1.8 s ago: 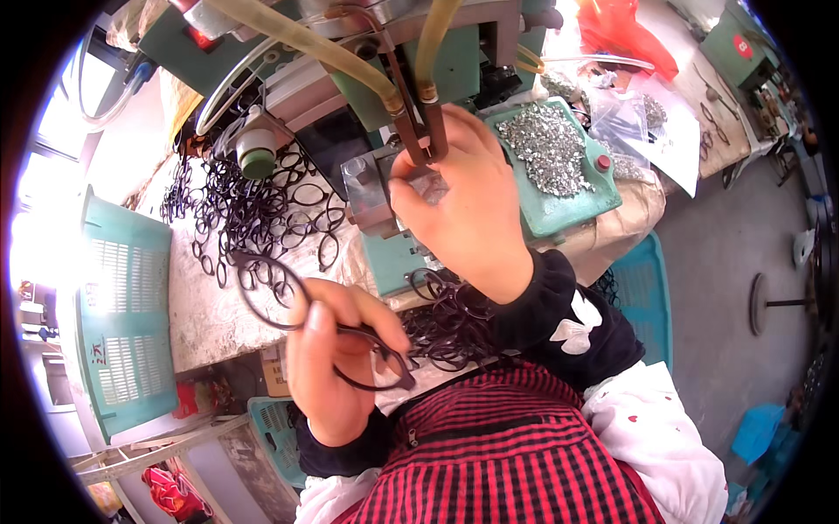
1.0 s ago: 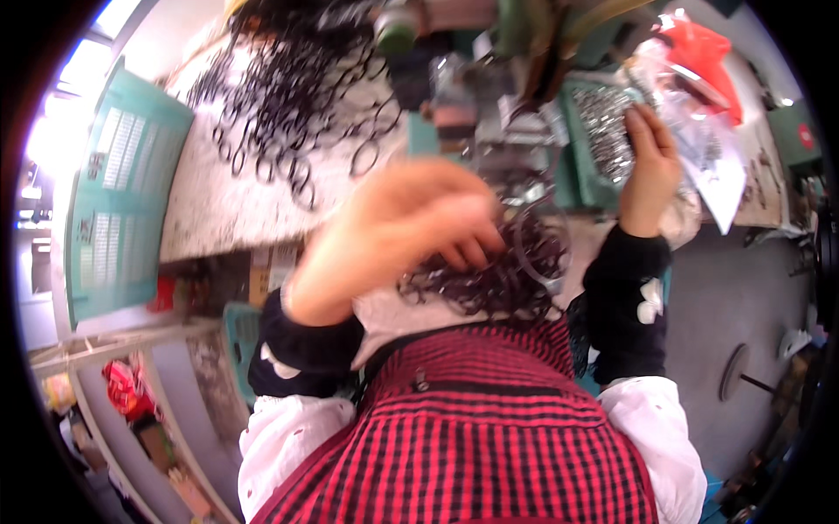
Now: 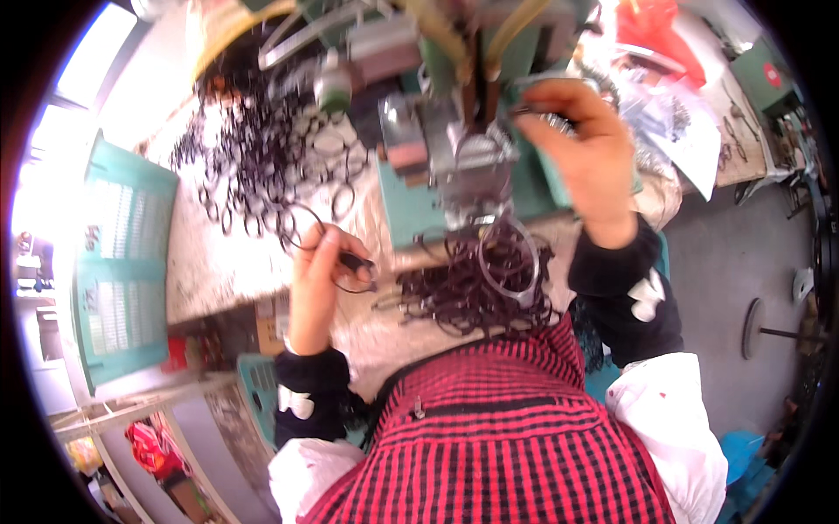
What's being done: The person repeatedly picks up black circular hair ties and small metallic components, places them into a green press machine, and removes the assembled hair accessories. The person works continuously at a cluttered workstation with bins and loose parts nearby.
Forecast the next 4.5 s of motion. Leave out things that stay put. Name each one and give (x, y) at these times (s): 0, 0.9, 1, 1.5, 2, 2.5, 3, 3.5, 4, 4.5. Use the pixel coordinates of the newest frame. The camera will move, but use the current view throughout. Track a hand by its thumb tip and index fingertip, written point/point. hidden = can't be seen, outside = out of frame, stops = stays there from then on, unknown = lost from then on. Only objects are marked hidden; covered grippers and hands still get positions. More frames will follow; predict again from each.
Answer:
dark eyeglass frame: (328, 249) (498, 210) (501, 204) (500, 210) (500, 210) (500, 210) hidden hidden hidden hidden
left hand: (330, 231)/(345, 246) (498, 180)/(514, 224) (509, 176)/(523, 220) (411, 239)/(399, 214) (446, 282)/(455, 277) (351, 209)/(367, 216) (281, 97)/(317, 71) (405, 360)/(405, 354) (409, 369)/(406, 362) (493, 388)/(496, 374)
right hand: (529, 123)/(529, 100) (564, 139)/(566, 122) (578, 142)/(583, 132) (591, 132)/(593, 126) (596, 131)/(597, 122) (500, 118)/(509, 84) (491, 141)/(505, 84) (612, 165)/(612, 145) (485, 402)/(476, 387) (562, 297)/(540, 297)

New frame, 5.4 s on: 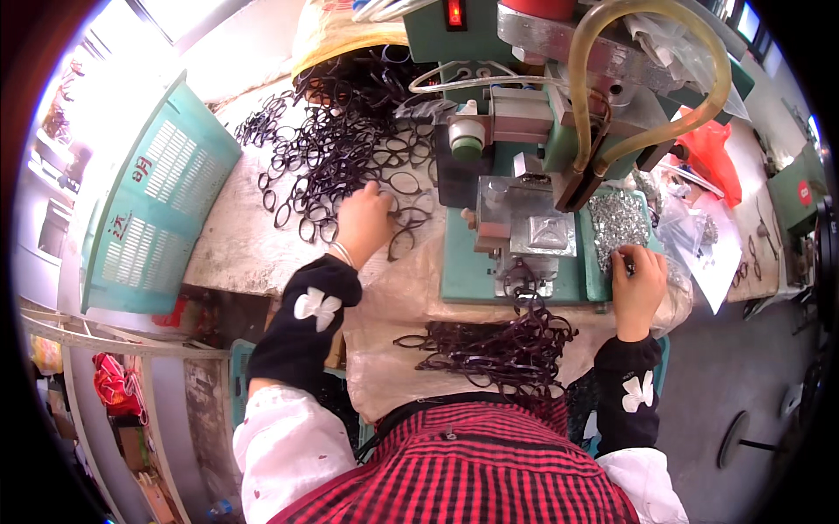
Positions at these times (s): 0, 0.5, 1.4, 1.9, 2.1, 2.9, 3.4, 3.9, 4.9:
dark eyeglass frame: hidden (339, 160) (546, 288) (542, 291) (542, 291) (542, 291) hidden hidden hidden
dark eyeglass frame: hidden hidden (422, 223) (422, 223) (413, 212) (369, 207) (512, 310) (540, 296) (539, 294)
left hand: (383, 214)/(384, 207) (346, 180)/(328, 176) (558, 276)/(562, 310) (393, 188)/(376, 193) (420, 202)/(406, 207) (354, 200)/(374, 188) (526, 290)/(545, 279) (532, 315)/(557, 302) (310, 199)/(314, 208)
right hand: (622, 254)/(627, 252) (624, 252)/(626, 249) (607, 228)/(609, 222) (607, 239)/(612, 229) (622, 252)/(624, 244) (558, 228)/(586, 188) (595, 236)/(597, 218) (594, 202)/(597, 201) (617, 264)/(616, 252)

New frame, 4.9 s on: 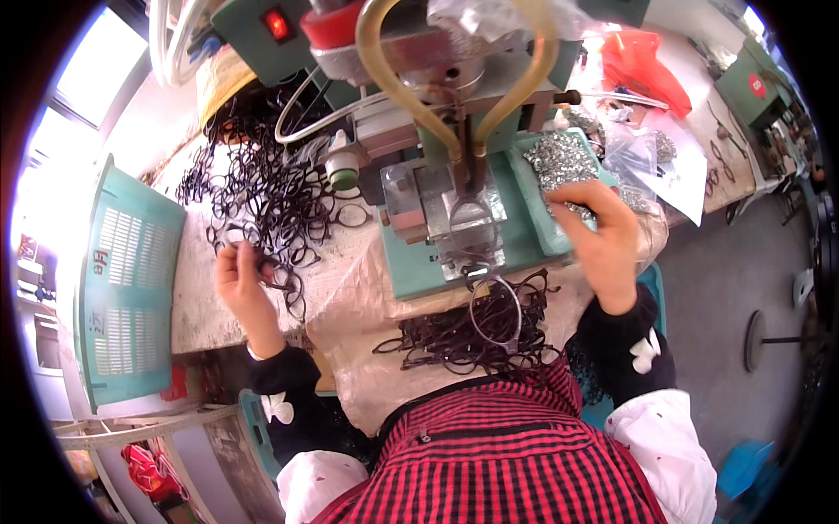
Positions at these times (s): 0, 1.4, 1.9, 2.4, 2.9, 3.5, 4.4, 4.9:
dark eyeglass frame: (256, 259) (487, 269) (483, 266) (483, 266) hidden hidden hidden hidden
dark eyeglass frame: hidden hidden hidden (258, 224) (270, 245) (484, 271) stops
dark eyeglass frame: hidden hidden hidden (319, 285) (319, 285) (319, 285) (316, 282) (323, 262)
left hand: (242, 244)/(249, 251) (480, 324)/(487, 299) (292, 273)/(291, 260) (249, 217)/(259, 203) (235, 253)/(240, 209) (477, 282)/(506, 267) (298, 299)/(296, 301) (280, 255)/(304, 264)
right hand: (561, 210)/(556, 197) (565, 168)/(565, 160) (550, 168)/(549, 158) (531, 197)/(527, 183) (470, 188)/(484, 139) (558, 184)/(560, 177) (560, 171)/(559, 162) (482, 186)/(497, 144)

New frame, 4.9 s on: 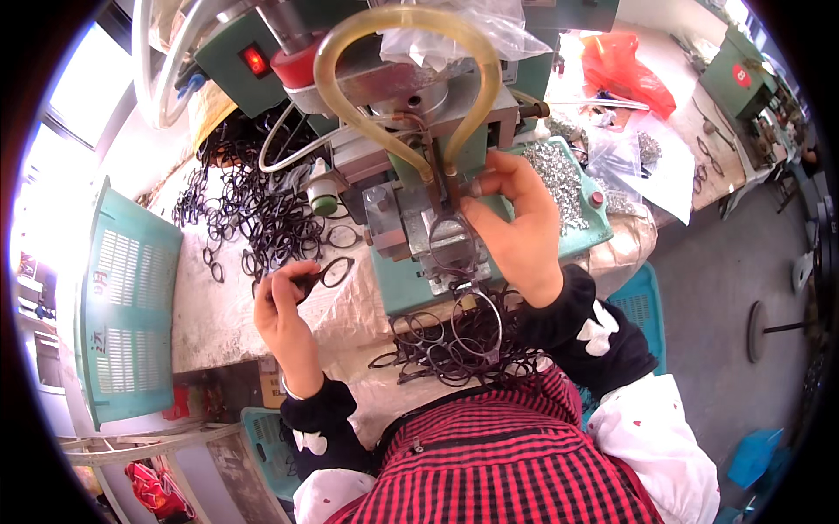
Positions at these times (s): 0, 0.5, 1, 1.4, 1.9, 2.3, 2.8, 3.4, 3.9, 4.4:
dark eyeglass frame: (319, 279) (467, 318) (480, 295) (468, 282) (468, 282) (468, 282) hidden hidden hidden hidden
dark eyeglass frame: hidden hidden hidden hidden hidden (276, 282) (298, 261) (471, 276) stops
left hand: (277, 273)/(300, 282) (514, 358)/(460, 349) (518, 334)/(485, 326) (162, 347)/(149, 340) (258, 252)/(250, 259) (258, 247)/(269, 258) (299, 247)/(304, 234) (463, 287)/(484, 281) (444, 308)/(455, 293) (458, 261)/(449, 251)
right hand: (468, 202)/(481, 160) (473, 227)/(477, 163) (536, 202)/(536, 194) (563, 182)/(565, 177) (586, 217)/(587, 209) (469, 200)/(475, 168) (456, 216)/(470, 160) (553, 201)/(559, 198) (558, 193)/(558, 183) (549, 192)/(552, 183)

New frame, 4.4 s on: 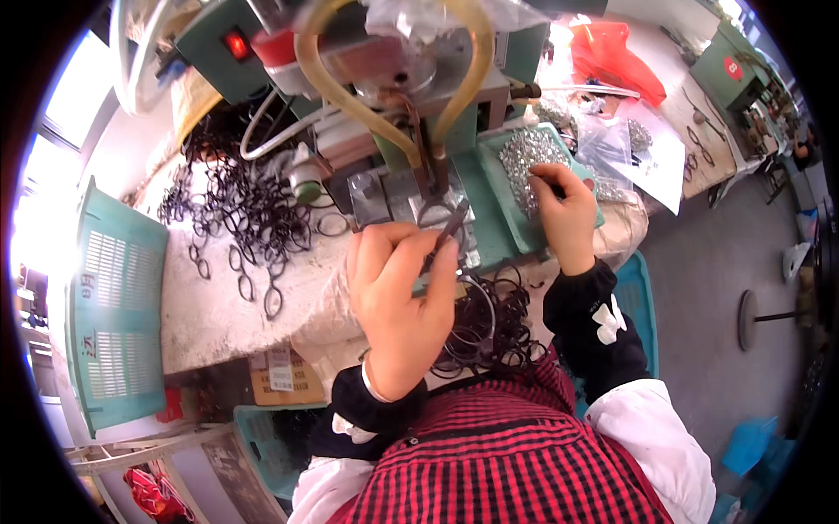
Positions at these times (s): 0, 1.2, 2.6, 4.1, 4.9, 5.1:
dark eyeglass frame: (455, 262) (438, 341) (527, 246) hidden hidden hidden
dark eyeglass frame: hidden hidden (272, 232) (468, 264) stops
left hand: (447, 249)/(438, 237) (428, 328)/(429, 328) (268, 229)/(263, 219) (461, 290)/(483, 268) (350, 198)/(338, 193) (350, 192)/(338, 190)
right hand: (539, 179)/(542, 170) (463, 206)/(463, 147) (585, 195)/(587, 188) (552, 178)/(555, 171) (544, 177)/(541, 162) (546, 180)/(542, 165)

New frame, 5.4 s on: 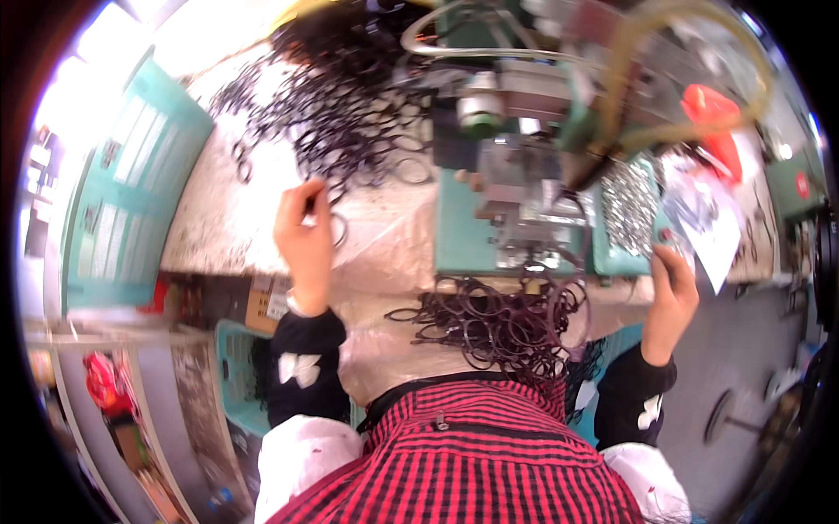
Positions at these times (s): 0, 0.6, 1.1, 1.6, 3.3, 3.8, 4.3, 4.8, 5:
dark eyeglass frame: (330, 212) (324, 237) (558, 260) (556, 264) hidden hidden hidden hidden hidden
dark eyeglass frame: hidden hidden (365, 196) (365, 196) (575, 278) (570, 269) stops
bunch of dark eyeglass frames: hidden hidden hidden hidden hidden (348, 155) (364, 135) (365, 173) (365, 173)
left hand: (324, 194)/(323, 187) (321, 218)/(321, 221) (534, 279)/(564, 281) (539, 365)/(534, 283) (530, 248)/(570, 252) (540, 308)/(568, 291) (383, 160)/(396, 143) (330, 154)/(328, 162) (317, 134)/(312, 151)
right hand: (655, 260)/(657, 251) (566, 183)/(589, 138) (619, 214)/(628, 203) (630, 210)/(634, 202) (606, 210)/(615, 185) (645, 204)/(643, 198) (626, 181)/(628, 169) (631, 237)/(634, 226) (584, 185)/(599, 157)

